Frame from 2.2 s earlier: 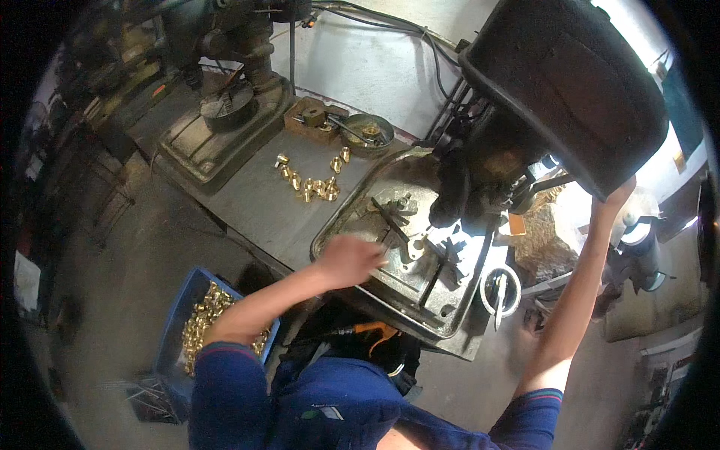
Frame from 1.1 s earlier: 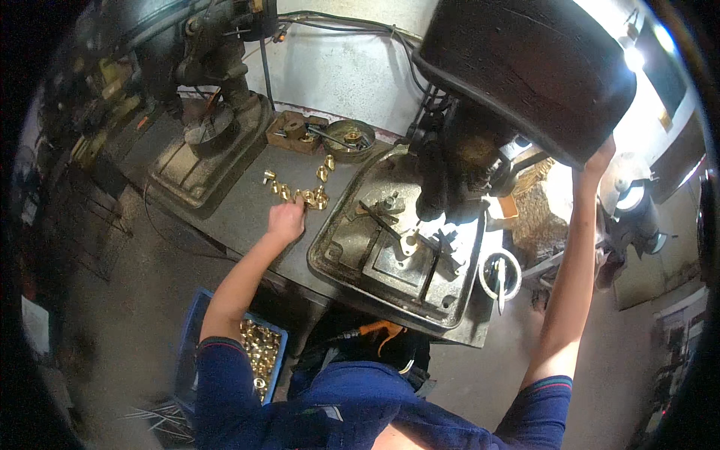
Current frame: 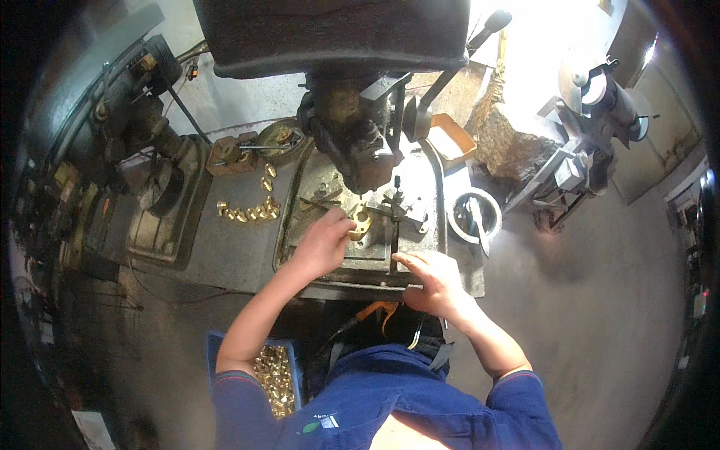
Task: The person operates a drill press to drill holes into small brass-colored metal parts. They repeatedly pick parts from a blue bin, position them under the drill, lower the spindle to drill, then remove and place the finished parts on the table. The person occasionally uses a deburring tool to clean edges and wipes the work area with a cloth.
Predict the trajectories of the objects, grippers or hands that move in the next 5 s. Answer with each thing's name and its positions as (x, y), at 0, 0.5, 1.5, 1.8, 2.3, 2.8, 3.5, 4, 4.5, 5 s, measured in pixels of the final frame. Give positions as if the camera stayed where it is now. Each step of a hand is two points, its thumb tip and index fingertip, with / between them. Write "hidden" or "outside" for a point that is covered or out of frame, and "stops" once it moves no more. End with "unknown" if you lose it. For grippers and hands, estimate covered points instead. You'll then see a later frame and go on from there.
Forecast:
drill press feed lever: (452, 70) (452, 70) (452, 153) (454, 168) (457, 185) (453, 191) (450, 195) (453, 194) (456, 182) (470, 173)
small brass fitting: (356, 228) (361, 213) stops
left hand: (342, 241)/(351, 228) (349, 229)/(353, 224) (367, 231)/(365, 225) stops
right hand: (409, 294)/(398, 256) (435, 282)/(426, 252) (524, 232)/(523, 212) (503, 250)/(505, 235) (476, 242)/(482, 260) (461, 247)/(467, 262) (455, 255)/(449, 253) (470, 264)/(462, 257) (484, 258)/(477, 251) (456, 250)/(492, 221)

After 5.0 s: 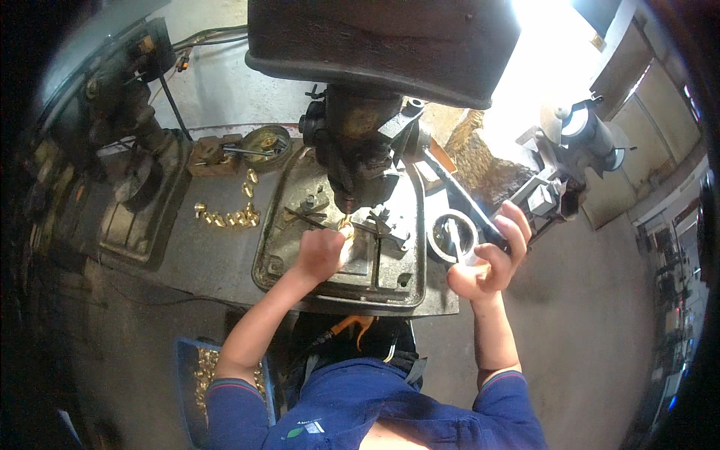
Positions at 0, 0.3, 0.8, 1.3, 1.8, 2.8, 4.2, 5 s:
drill press feed lever: (464, 198) (477, 178) (467, 94) (456, 110) stops
small brass fitting: (345, 227) (344, 229) (345, 230) (220, 352) hidden hidden hidden hidden
small brass fitting: (218, 220) (218, 220) (218, 220) (218, 220) (218, 220) (218, 220) (300, 266) (346, 232)
small pale oil brush: (456, 242) (456, 242) (456, 242) (457, 245) (463, 234) (368, 229) (454, 241) (454, 241)
left hand: (350, 244)/(344, 237) (348, 245)/(344, 236) (341, 239)/(343, 231) (218, 344)/(218, 344) (214, 379)/(209, 374) (226, 340)/(222, 331) (303, 271)/(297, 261) (352, 232)/(341, 227)
right hand: (449, 269)/(482, 244) (464, 228)/(505, 207) (499, 112)/(508, 74) (454, 295)/(456, 274) (465, 264)/(466, 251) (390, 265)/(374, 246) (374, 325)/(364, 308) (396, 318)/(391, 299)

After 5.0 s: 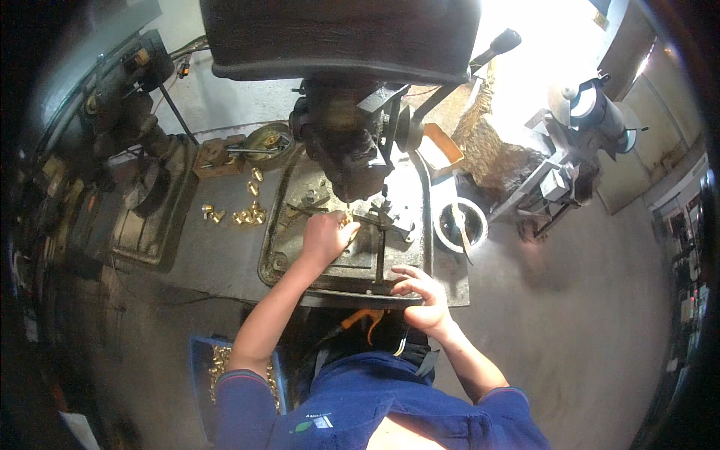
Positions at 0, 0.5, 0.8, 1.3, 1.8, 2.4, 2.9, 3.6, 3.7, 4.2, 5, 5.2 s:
drill press feed lever: (456, 82) (456, 82) (456, 82) (456, 82) (459, 86) (451, 174) (454, 197) (422, 199) (422, 200) (417, 196) (419, 193) (421, 191)
small brass fitting: (350, 225) (349, 217) (353, 216) (358, 213) (355, 213) (352, 221) (351, 221) (343, 225) (343, 226) (345, 226) (333, 223) (335, 220)
left hand: (357, 225)/(346, 220) (357, 223)/(346, 222) (359, 222)/(346, 220) (364, 220)/(351, 219) (363, 222)/(353, 212) (356, 239)/(355, 224) (354, 237)/(352, 223) (341, 243)/(343, 221) (342, 243)/(344, 221) (344, 243)/(345, 221) (331, 239)/(336, 214) (333, 237)/(335, 214)
right hand: (400, 311)/(396, 291) (422, 294)/(415, 279) (456, 257)/(445, 241) (516, 148)/(499, 125) (515, 56)/(501, 21) (491, 235)/(506, 229) (468, 254)/(477, 260) (429, 277)/(442, 272) (429, 276)/(442, 272) (424, 272)/(431, 267) (431, 283)/(437, 263) (430, 282)/(438, 260)

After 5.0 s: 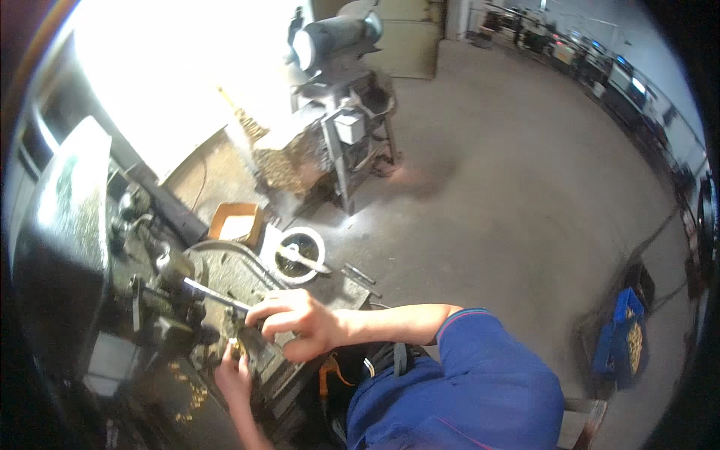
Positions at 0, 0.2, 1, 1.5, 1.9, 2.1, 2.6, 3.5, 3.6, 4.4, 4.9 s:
drill press feed lever: (225, 300) (224, 298) (207, 289) (166, 226) (173, 211) (172, 209) (167, 195) (169, 187) (167, 192) (165, 206) (177, 192)
small brass fitting: (236, 348) (236, 344) (239, 340) (242, 339) outside hidden hidden hidden hidden hidden hidden
orange air blow gun: (328, 371) (328, 371) (328, 371) (328, 371) (328, 371) (328, 371) (342, 360) (272, 411) (264, 409) (251, 384) (298, 391)
left hand: (245, 359)/(230, 342) (245, 356)/(231, 341) (249, 343)/(244, 341) (244, 340)/(244, 342) outside outside (354, 368)/(341, 364) (281, 426)/(269, 423) (274, 424)/(266, 422) (262, 406)/(252, 400) (308, 411)/(302, 402)
right hand: (292, 348)/(276, 337) (292, 347)/(273, 335) (236, 332)/(252, 297) (155, 189)/(150, 180) (137, 163)/(134, 152) (135, 163)/(133, 155) (145, 168)/(135, 158) (152, 167)/(150, 158) (147, 167)/(144, 157) (140, 170)/(131, 164) (150, 155)/(143, 143)

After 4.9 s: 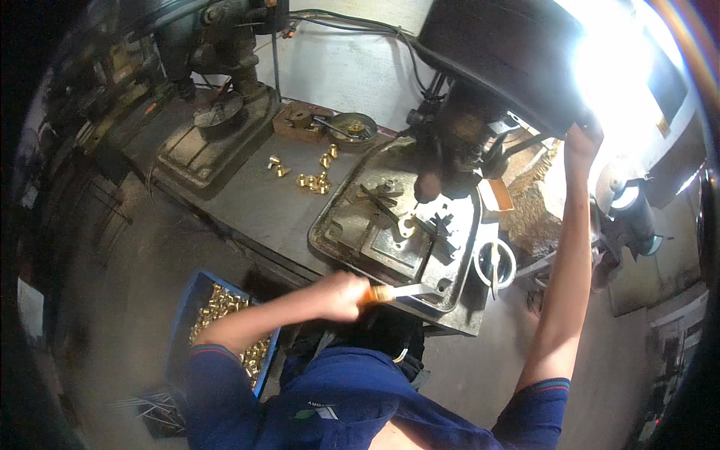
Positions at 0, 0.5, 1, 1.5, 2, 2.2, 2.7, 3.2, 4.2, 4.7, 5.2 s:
drill press feed lever: (533, 141) (530, 142) (533, 148) (524, 147) (527, 141) (527, 141) (527, 141) (527, 141) (521, 200) (512, 217) (499, 227)
small brass fitting: (303, 180) (303, 180) (305, 182) (368, 230) (402, 246) (409, 258) (404, 228) (407, 222) stops
orange air blow gun: (377, 295) (385, 322) (380, 312) stops
left hand: (353, 308)/(359, 299) (367, 330)/(372, 313) (301, 187)/(301, 176) (360, 233)/(364, 223) (387, 239)/(397, 241) (394, 246)/(407, 256) (396, 235)/(396, 226) (409, 228)/(399, 226) (404, 246)/(402, 233) (410, 248)/(398, 242) (409, 249)/(402, 237)
right hand: (564, 116)/(567, 105) (564, 115)/(572, 98) (579, 115)/(579, 111) (563, 118)/(569, 103) (484, 241)/(502, 198) (410, 295)/(421, 245) (445, 283)/(452, 247) (533, 236)/(534, 205) (546, 243)/(543, 260) (511, 269)/(518, 278) (491, 269)/(496, 286)

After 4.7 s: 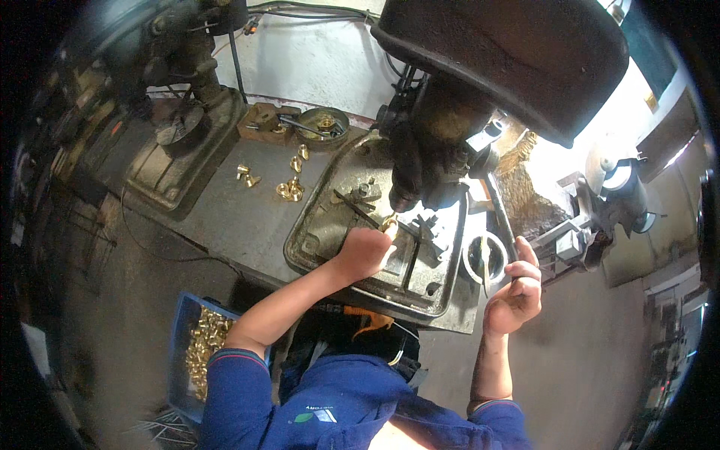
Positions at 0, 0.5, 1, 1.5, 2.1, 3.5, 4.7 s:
drill press feed lever: (504, 225) (490, 232) (481, 229) (481, 228) (490, 233) (542, 162) (514, 138)
left hand: (394, 253)/(381, 248) (393, 254)/(385, 242) (391, 254)/(386, 239) (395, 250)/(383, 241) (394, 253)/(379, 244) (386, 246)/(383, 242) (270, 213)/(275, 200)
right hand: (504, 284)/(512, 290) (482, 278)/(488, 294) (468, 274)/(472, 293) (469, 287)/(469, 288) (490, 299)/(491, 289) (575, 152)/(588, 151) (573, 104)/(570, 97)

